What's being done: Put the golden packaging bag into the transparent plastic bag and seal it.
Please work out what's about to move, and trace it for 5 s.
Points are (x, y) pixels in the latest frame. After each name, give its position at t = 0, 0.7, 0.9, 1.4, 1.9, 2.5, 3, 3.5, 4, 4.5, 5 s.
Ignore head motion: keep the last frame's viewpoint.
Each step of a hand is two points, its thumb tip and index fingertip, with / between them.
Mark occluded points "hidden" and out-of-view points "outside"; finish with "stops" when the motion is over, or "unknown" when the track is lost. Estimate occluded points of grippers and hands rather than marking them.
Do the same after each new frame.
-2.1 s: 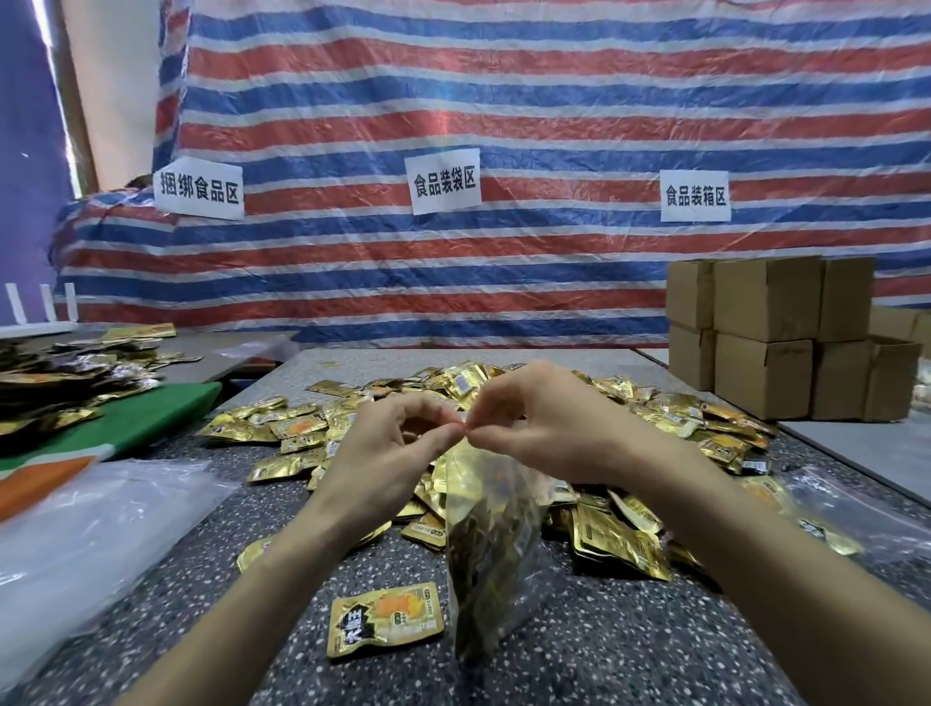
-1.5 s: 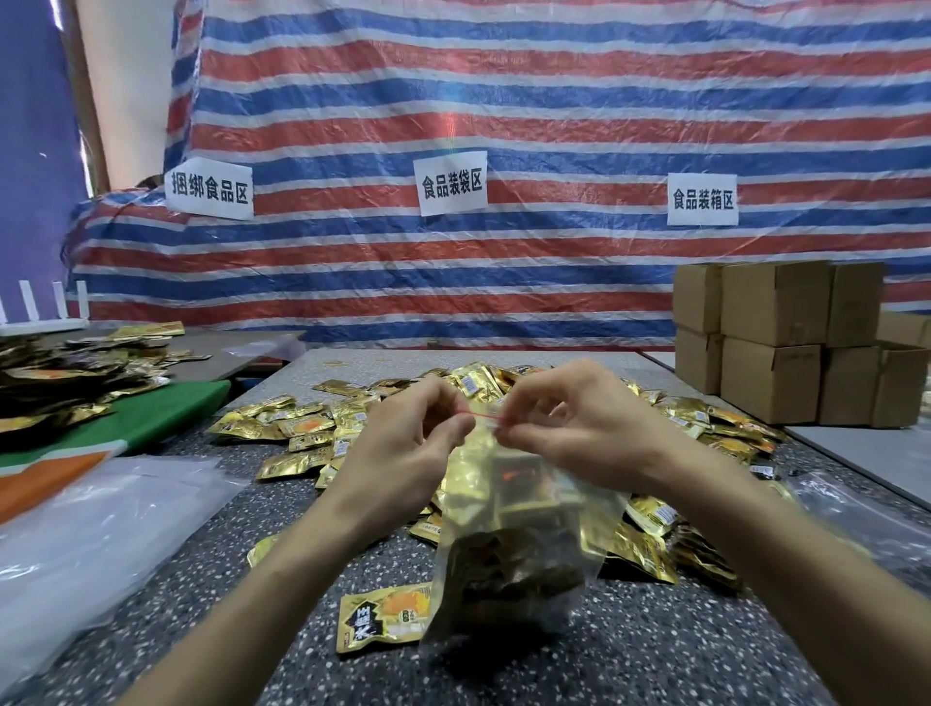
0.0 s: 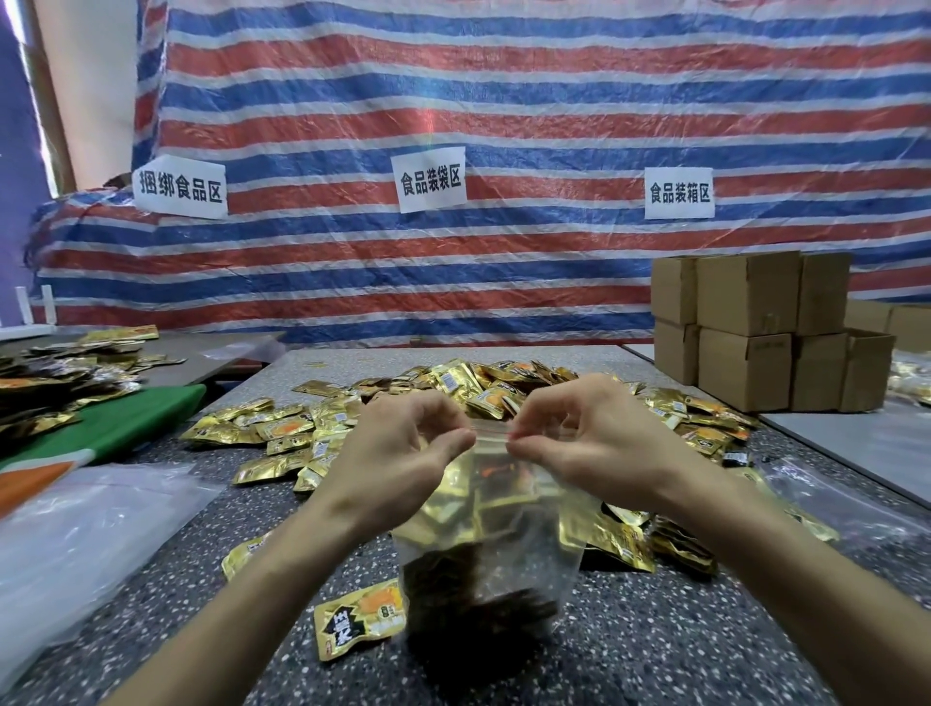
clear zip bag filled with golden packets: (492, 539) (497, 552) (487, 543) (498, 546) (508, 548) (552, 533) (697, 463) (765, 507) (688, 512) stops
left hand: (473, 434)/(473, 439) (516, 454)/(502, 464) (483, 437)/(482, 451) (498, 444)/(495, 457) (512, 453)/(505, 465) (550, 433)/(548, 439) (561, 457)/(553, 428) (531, 515)/(535, 507) (441, 503)/(442, 490) (177, 544)/(166, 532) (91, 570)/(96, 569)
right hand: (504, 443)/(507, 452) (510, 453)/(512, 462) (517, 449)/(522, 455) (523, 450)/(527, 457) (538, 451)/(529, 452) (498, 600)/(478, 511) (670, 460)/(665, 464) (736, 493)/(779, 513) (532, 465)/(542, 446) (486, 557)/(485, 549) (485, 563)/(485, 562)

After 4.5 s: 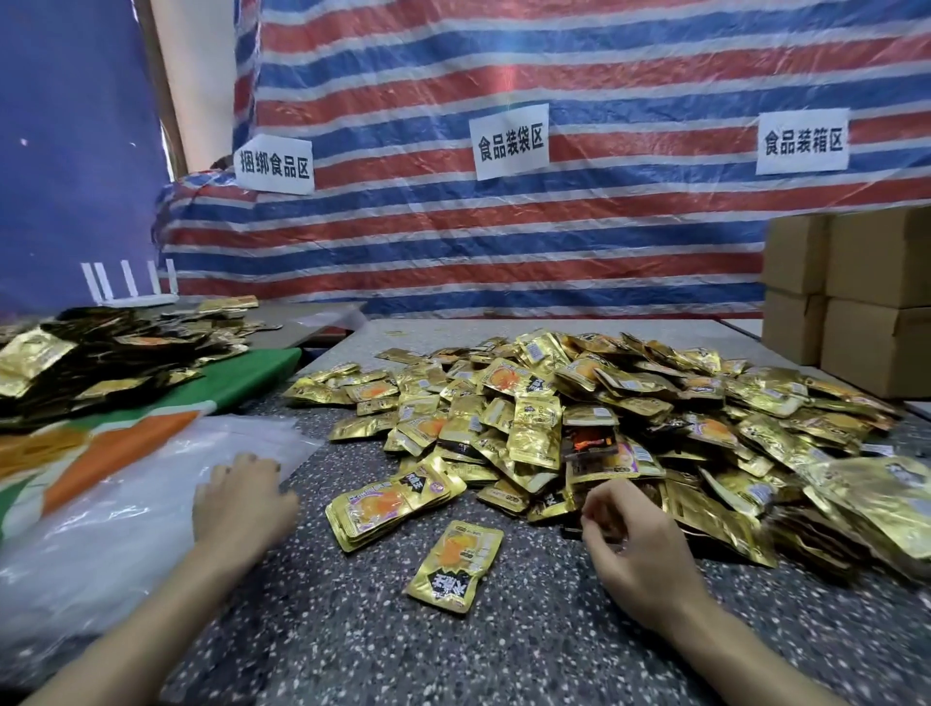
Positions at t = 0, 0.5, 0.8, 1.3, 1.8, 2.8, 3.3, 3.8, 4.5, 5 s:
clear zip bag with red seal line: hidden hidden (236, 463) (437, 456) (571, 508) (592, 540) (558, 462) (542, 440) (549, 422) (536, 395)
banded bundle of golden packets: hidden hidden hidden hidden hidden hidden hidden (594, 371) (599, 286) (556, 371)
left hand: (288, 489)/(278, 478) (220, 504)/(224, 504) (219, 498)/(222, 506) (395, 406)/(422, 393) (556, 453)/(564, 413) (598, 480)/(591, 496) (537, 425)/(526, 423) (542, 362)/(537, 374) (536, 353)/(536, 367) (545, 321)/(569, 329)
right hand: (582, 531)/(583, 523) (583, 538)/(584, 536) (582, 537)/(584, 536) (557, 468)/(576, 381) (622, 441)/(631, 436) (603, 491)/(644, 509) (640, 326)/(629, 391) (568, 372)/(576, 376) (649, 241)/(629, 244) (567, 315)/(562, 320)

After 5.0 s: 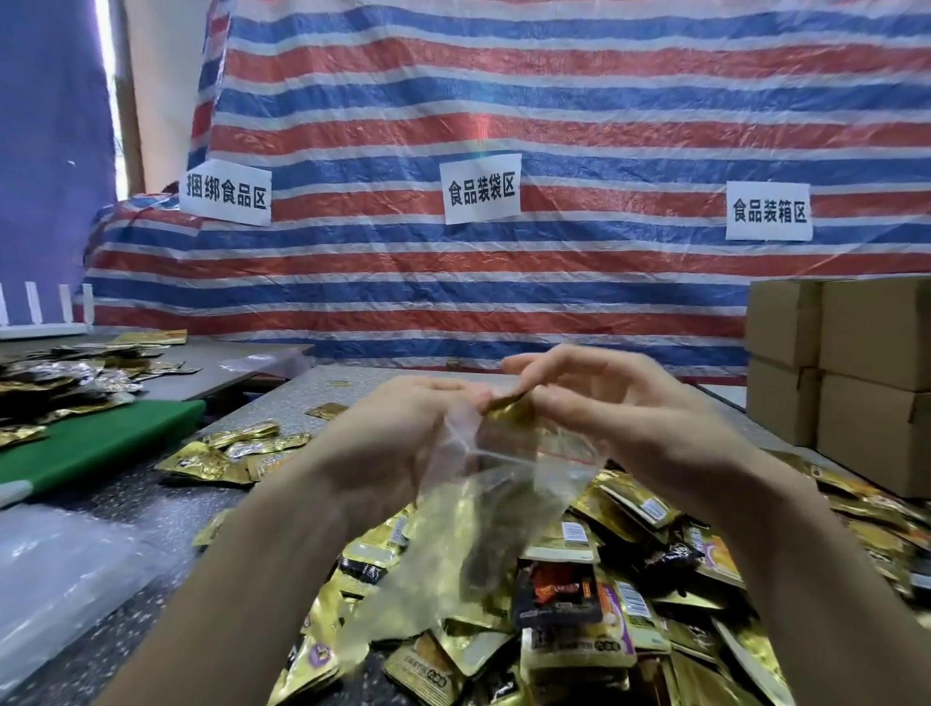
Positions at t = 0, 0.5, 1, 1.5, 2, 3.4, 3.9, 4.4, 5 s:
clear zip bag with red seal line: (473, 531) (575, 573) (556, 581) (562, 579) (573, 574) (581, 603) (583, 584) (585, 597) (593, 610)
banded bundle of golden packets: (506, 495) (578, 602) (528, 632) (548, 648) (545, 647) (521, 664) (527, 639) (519, 648) (531, 653)
banded bundle of golden packets: hidden hidden hidden hidden hidden (577, 611) (608, 645) (606, 654) (620, 660)
left hand: (495, 403)/(530, 417) (500, 473)/(509, 436) (444, 444)/(495, 476) (454, 467)/(505, 466) (461, 463)/(521, 469) (529, 432)/(524, 469) (472, 456)/(481, 426) (473, 461)/(472, 462) (517, 473)/(507, 460)
right hand: (526, 401)/(519, 407) (536, 436)/(537, 440) (635, 457)/(602, 478) (638, 439)/(621, 420) (651, 466)/(637, 469) (621, 486)/(581, 480) (711, 476)/(670, 440) (696, 491)/(686, 482) (513, 466)/(506, 399)

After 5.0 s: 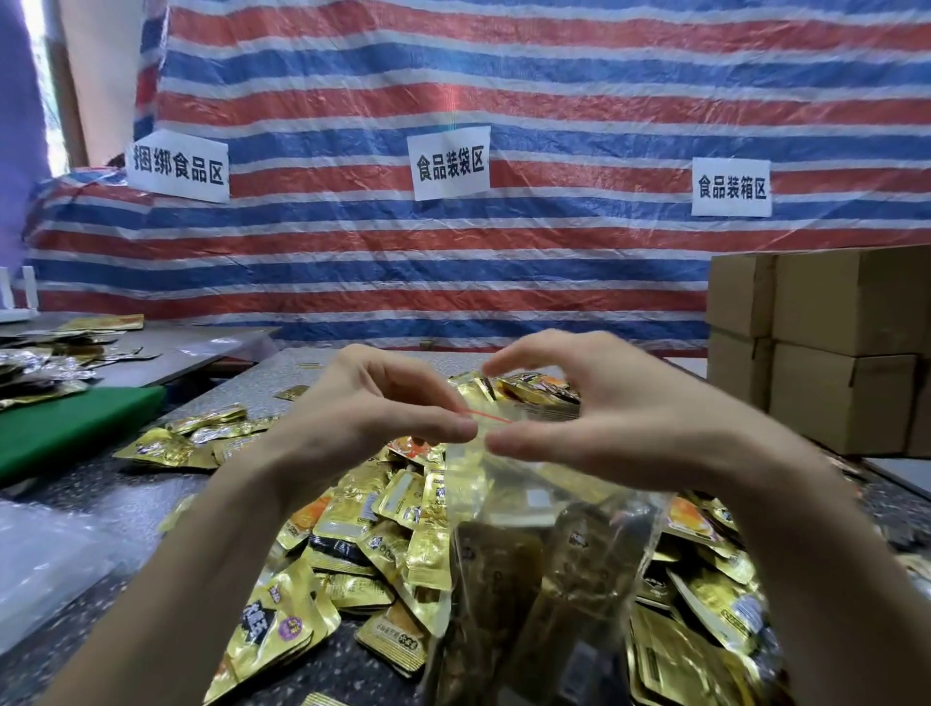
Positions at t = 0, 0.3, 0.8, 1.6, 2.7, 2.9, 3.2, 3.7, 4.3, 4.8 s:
clear zip bag with red seal line: (550, 565) (544, 566) (546, 560) (514, 539) (515, 538) (543, 550) (540, 595) (870, 456) (803, 584) (803, 584)
banded bundle of golden packets: (492, 609) (489, 610) (491, 611) (438, 586) (432, 575) (466, 582) (478, 611) (784, 458) hidden hidden
banded bundle of golden packets: (575, 609) (576, 610) (577, 612) (525, 599) (516, 599) (559, 597) (552, 643) (818, 493) hidden hidden
left hand: (477, 441)/(468, 429) (468, 430)/(472, 421) (483, 422)/(478, 414) (422, 394)/(420, 396) (401, 382)/(403, 385) (442, 384)/(442, 388) (519, 413)/(511, 414) (569, 453)/(569, 413) (602, 477)/(599, 450) (454, 470)/(453, 467)
right hand: (473, 433)/(467, 369) (466, 425)/(473, 429) (482, 416)/(494, 426) (547, 432)/(560, 439) (597, 415)/(619, 448) (591, 416)/(597, 414) (566, 598)/(585, 596) (868, 447)/(878, 448) (701, 413)/(722, 389) (529, 525)/(528, 522)

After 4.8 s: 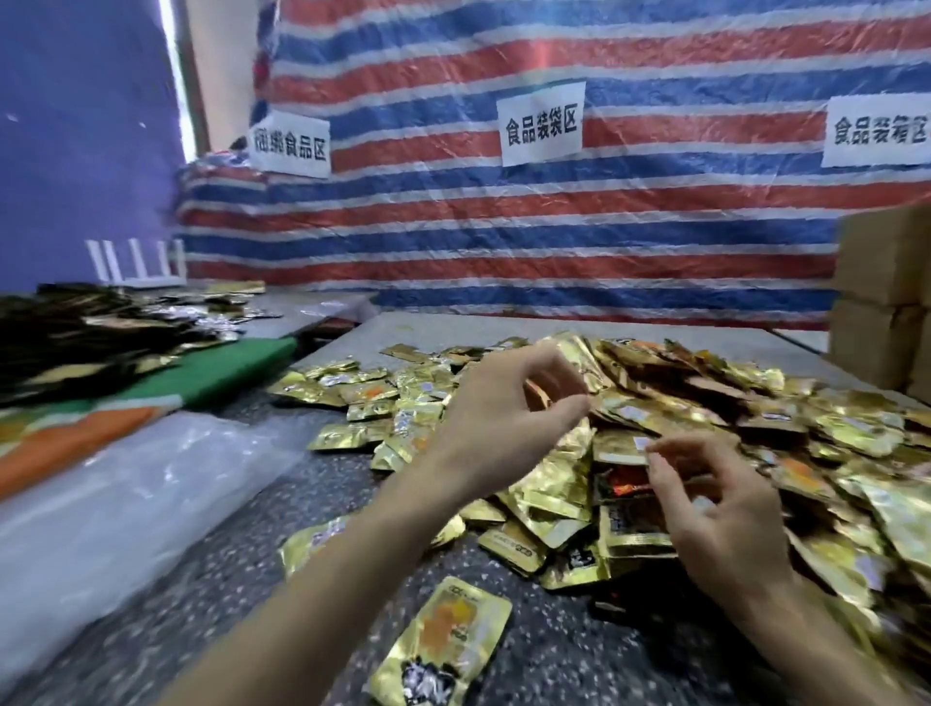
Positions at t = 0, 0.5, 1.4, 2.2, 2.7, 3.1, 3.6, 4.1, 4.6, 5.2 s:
clear plastic zip bag: hidden (228, 460) (703, 463) (714, 487) (691, 460) (554, 442) (506, 456) (579, 465) (634, 492) (622, 485)
bundle of golden packets: hidden hidden hidden hidden hidden hidden hidden (639, 339) (659, 292) (653, 325)
left hand: (584, 399)/(582, 397) (225, 482)/(223, 479) (716, 399)/(714, 407) (723, 414)/(697, 416) (627, 329)/(606, 349) (543, 327)/(526, 336) (518, 342)/(565, 361) (552, 421)/(555, 370) (625, 448)/(647, 386) (590, 457)/(609, 385)
right hand: (645, 460)/(647, 455) (651, 461)/(655, 451) (750, 412)/(683, 413) (796, 380)/(865, 405) (785, 424)/(778, 475) (651, 362)/(640, 380) (536, 467)/(560, 407) (611, 362)/(636, 326) (713, 246)/(703, 219) (668, 295)/(658, 260)

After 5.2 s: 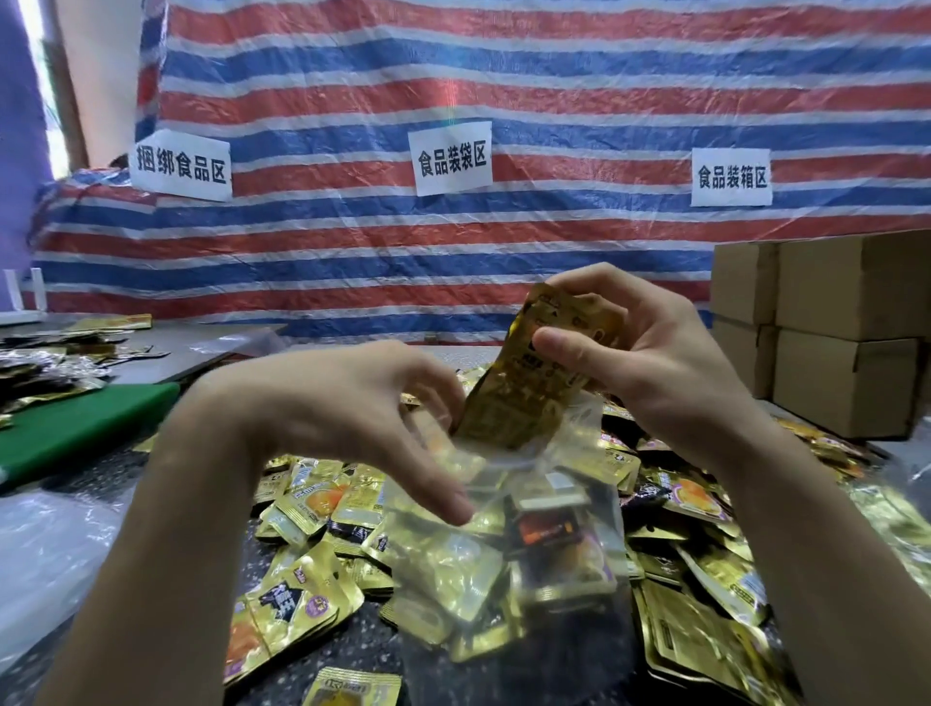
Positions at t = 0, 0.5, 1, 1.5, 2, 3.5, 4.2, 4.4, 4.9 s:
clear plastic zip bag: (509, 553) (475, 521) (491, 519) (526, 549) (529, 546) (549, 561) (574, 549) (571, 545) (561, 537)
bundle of golden packets: (535, 371) (516, 551) (536, 613) (592, 634) (582, 625) (602, 600) (624, 611) stops
bundle of black-edged golden packets: hidden hidden hidden hidden hidden (521, 351) (539, 614) (532, 613) (520, 611)
left hand: (471, 528)/(496, 436) (463, 362)/(461, 358) (424, 368)/(426, 353) (461, 490)/(480, 481) (493, 466)/(474, 472) (621, 338)/(514, 266) (602, 426)/(556, 438) (529, 464)/(520, 448) (454, 416)/(469, 397)
right hand: (545, 342)/(536, 304) (540, 342)/(507, 352) (604, 437)/(594, 429) (586, 414)/(584, 443) (582, 400)/(569, 427) (561, 449)/(543, 417) (634, 496)/(576, 412) (637, 461)/(594, 417) (672, 410)/(629, 394)

